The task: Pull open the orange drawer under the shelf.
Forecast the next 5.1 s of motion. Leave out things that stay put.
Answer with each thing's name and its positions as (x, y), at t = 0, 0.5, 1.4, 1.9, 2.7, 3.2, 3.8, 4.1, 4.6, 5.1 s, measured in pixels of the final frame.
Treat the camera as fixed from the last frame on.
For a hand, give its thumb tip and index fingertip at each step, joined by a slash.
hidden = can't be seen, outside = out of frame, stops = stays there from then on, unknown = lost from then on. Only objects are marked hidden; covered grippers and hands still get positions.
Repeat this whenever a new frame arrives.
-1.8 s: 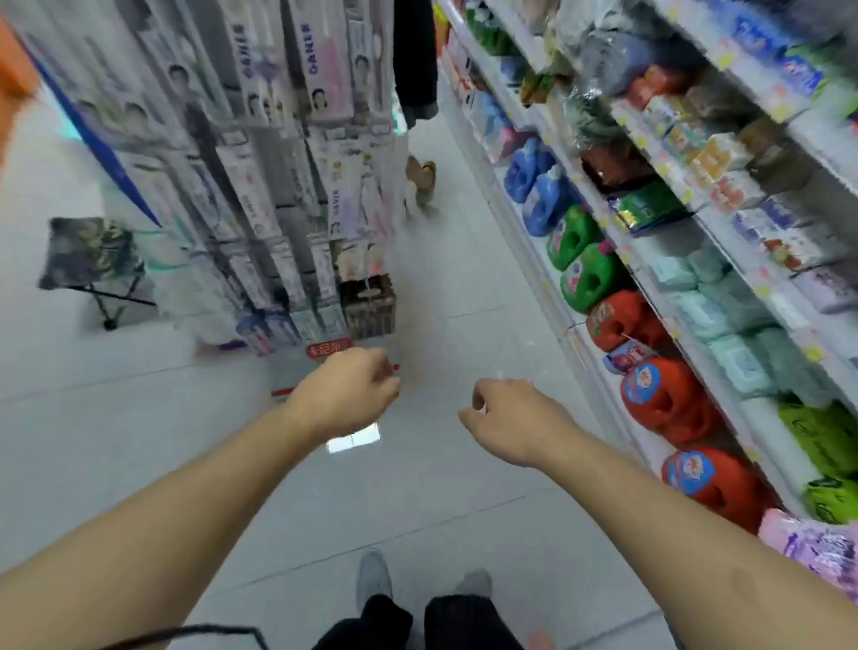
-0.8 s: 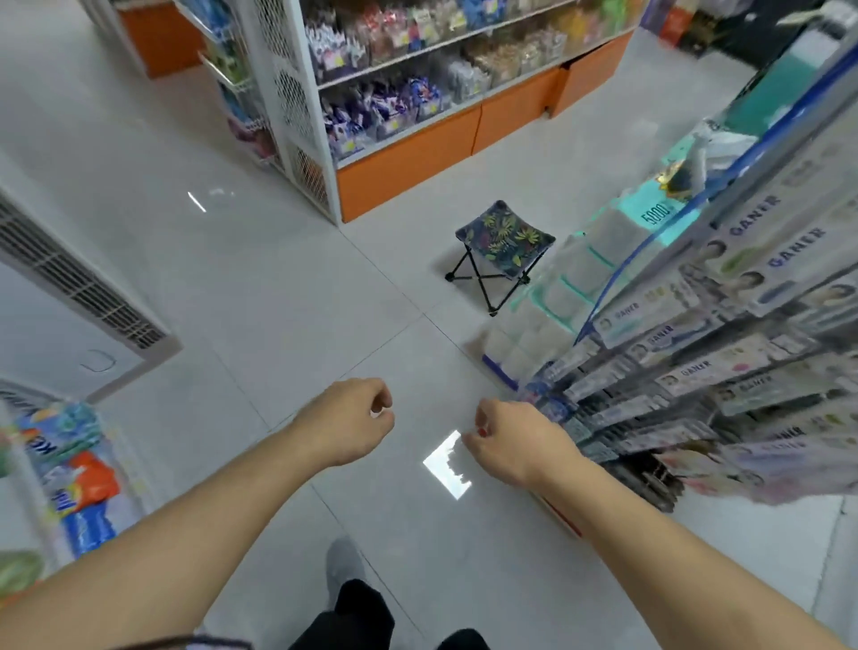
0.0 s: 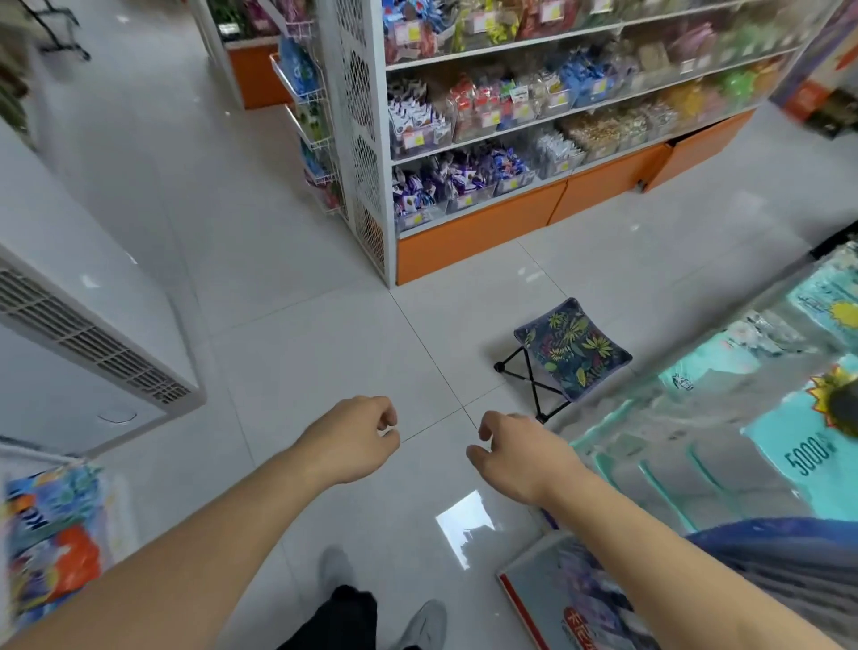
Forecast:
orange drawer: (476, 232) (476, 232) (476, 232) (476, 232) (476, 232) (476, 232) (476, 232) (476, 232) (484, 234) (499, 238)
left hand: (395, 429)/(393, 425) (401, 277)/(401, 278) (462, 135)/(462, 135) (483, 105)/(482, 107) (483, 226)/(478, 227) (499, 239)/(494, 235) (481, 227)/(457, 225) (470, 225)/(450, 221) (479, 233)/(455, 233) (500, 242)/(494, 237)
right hand: (473, 442)/(484, 433) (457, 278)/(469, 281) (508, 132)/(513, 141) (516, 103)/(519, 112) (493, 214)/(493, 219) (506, 229)/(505, 228) (496, 220)/(501, 210) (489, 218)/(493, 205) (498, 227)/(501, 215) (512, 236)/(507, 228)

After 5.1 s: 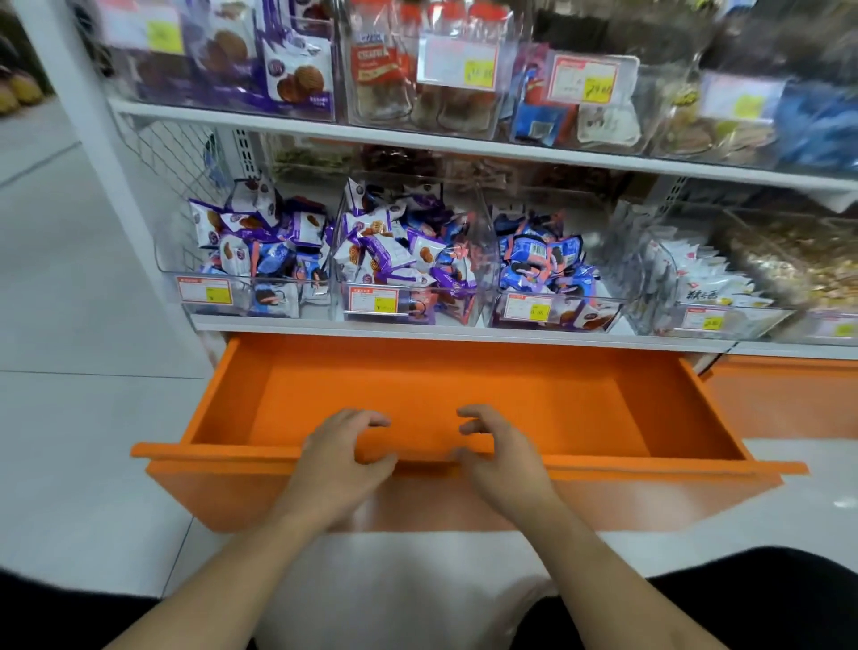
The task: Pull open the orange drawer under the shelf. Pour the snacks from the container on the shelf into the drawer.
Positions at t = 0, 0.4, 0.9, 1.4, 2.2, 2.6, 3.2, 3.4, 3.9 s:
orange drawer: (456, 429) (459, 456) (458, 457) (410, 365) stops
bunch of purple and white snack packets: hidden hidden (399, 250) (399, 250) (383, 249) (400, 230) (538, 393) (559, 431) (554, 440)
purple and white snack packet: hidden hidden hidden hidden (342, 250) (349, 232) (478, 383) (504, 418) (519, 422)
left hand: (398, 452)/(393, 427) (379, 511)/(375, 498) (385, 511)/(383, 495) (361, 271)/(340, 213) (349, 266)/(350, 234) (345, 246)/(349, 232) (471, 378)/(477, 374) (499, 415)/(501, 418) (519, 427)/(515, 419)
right hand: (455, 447)/(454, 414) (455, 516)/(451, 506) (454, 533)/(444, 517) (377, 251)/(392, 183) (377, 251)/(388, 227) (401, 221)/(411, 200) (535, 386)/(560, 384) (558, 424)/(567, 415) (571, 429)/(577, 409)

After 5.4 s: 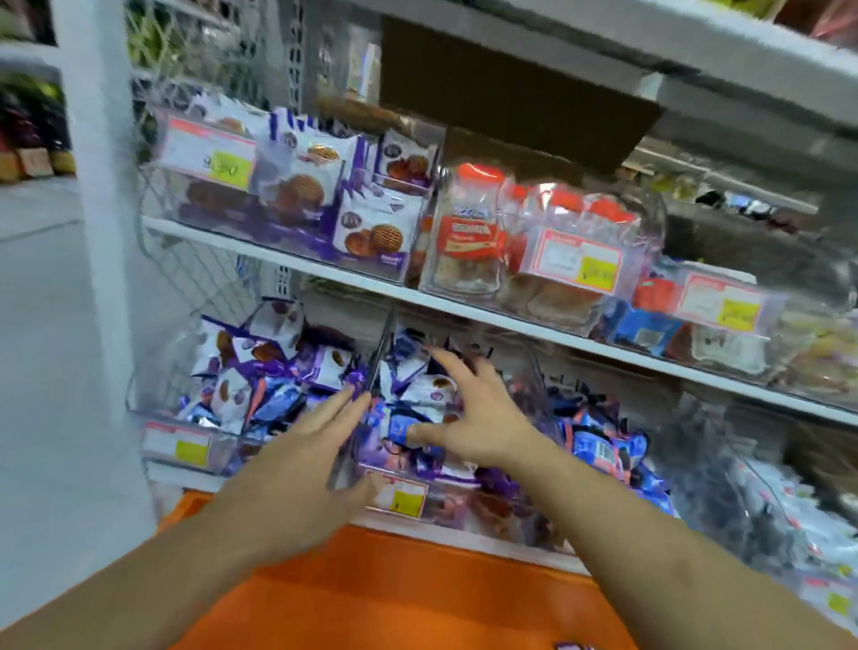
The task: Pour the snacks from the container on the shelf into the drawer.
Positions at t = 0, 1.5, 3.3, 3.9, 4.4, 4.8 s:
dark blue cookie packet: hidden outside outside outside (404, 639) (404, 639)
blue and white cookie packet: hidden (465, 575) (221, 612) stops
bunch of purple and white snack packets: (432, 393) (582, 570) outside stops
left hand: (388, 485)/(376, 387) (488, 612)/(485, 559) outside outside/(340, 644) outside/(401, 584) (429, 520)/(431, 483)
right hand: (403, 429)/(428, 343) (560, 598)/(559, 537) outside/(566, 637) outside outside/(424, 594) (475, 553)/(470, 496)

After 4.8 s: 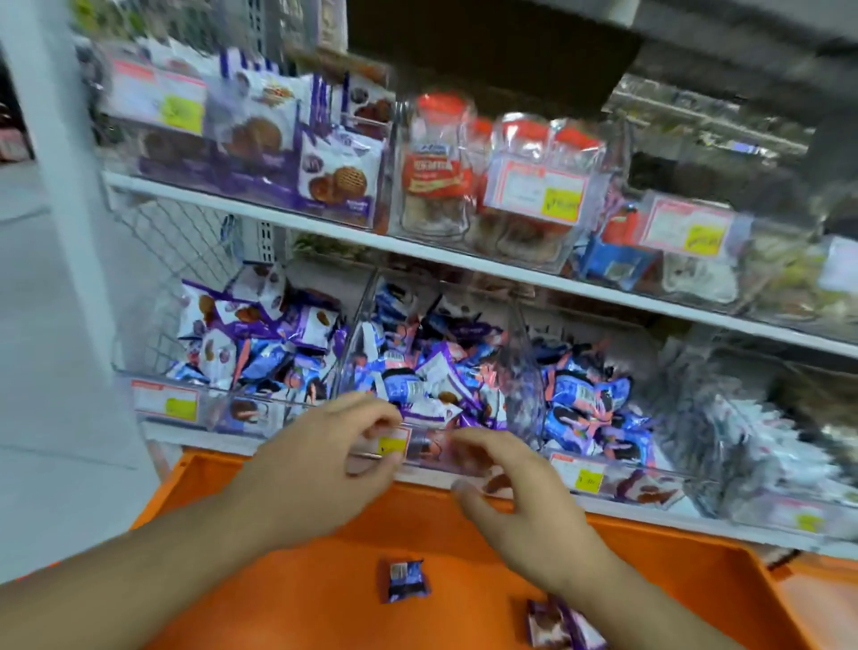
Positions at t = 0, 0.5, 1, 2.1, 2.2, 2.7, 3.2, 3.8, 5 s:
blue and white cookie packet: (397, 386) (400, 381) (415, 373) (296, 542) (275, 551) (260, 548) stops
bunch of purple and white snack packets: (442, 382) (431, 392) (420, 403) (426, 594) (417, 614) (427, 594) (554, 630) (615, 639) hidden
left hand: (406, 451)/(408, 419) (354, 411)/(340, 325) (354, 409)/(341, 325) (281, 565)/(307, 538) (259, 570)/(286, 544) (410, 576)/(412, 566) (502, 626)/(498, 591) (502, 560)/(504, 517) (361, 385)/(341, 311)
right hand: (454, 482)/(448, 432) (386, 401)/(395, 356) (406, 392)/(418, 362) (420, 592)/(416, 553) (417, 615)/(413, 575) (424, 590)/(425, 546) (545, 635)/(538, 597) (525, 566)/(511, 508) (411, 352)/(434, 301)

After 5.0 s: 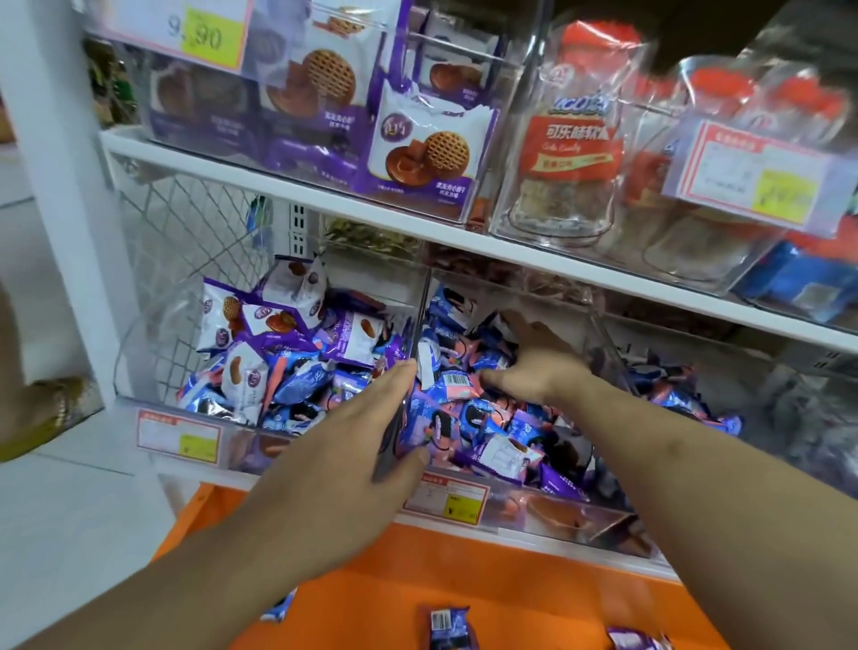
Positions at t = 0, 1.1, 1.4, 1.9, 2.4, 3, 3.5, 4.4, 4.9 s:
blue and pink cookie packet: hidden (540, 558) (514, 581) (518, 638) outside outside outside (414, 607) (414, 607)
left hand: (440, 439)/(414, 335) (590, 622)/(591, 584) outside/(567, 614) outside outside outside outside outside/(518, 581) (464, 481)/(430, 354)
right hand: (473, 374)/(499, 311) (627, 589)/(604, 506) (687, 644)/(682, 606) outside (650, 631)/outside (652, 644)/(612, 643) outside outside/(555, 619) (490, 417)/(512, 340)

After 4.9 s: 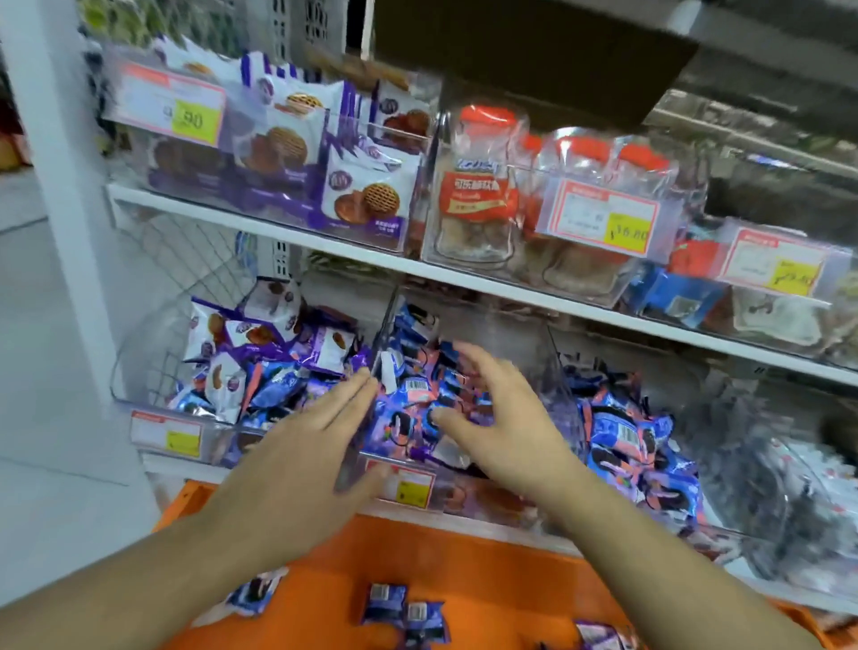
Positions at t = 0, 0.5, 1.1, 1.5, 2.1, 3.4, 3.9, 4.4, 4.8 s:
bunch of blue cookie packets: (416, 332) (406, 338) (410, 343) (449, 337) (548, 553) outside outside outside outside
blue and white cookie packet: hidden hidden hidden hidden hidden hidden (321, 634) outside outside
left hand: (400, 460)/(376, 358) (368, 462)/(365, 380) (378, 444)/(377, 362) (377, 446)/(373, 357) (502, 535)/(489, 463) outside/(426, 630) (315, 647)/(303, 630) (246, 603)/(253, 580) (324, 603)/(332, 573)
right hand: (430, 411)/(453, 347) (387, 374)/(407, 312) (392, 368)/(406, 322) (435, 363)/(452, 326) (540, 625)/(533, 510) (440, 642)/(440, 624) (446, 637)/(434, 639) outside/(317, 636) (369, 623)/(367, 591)

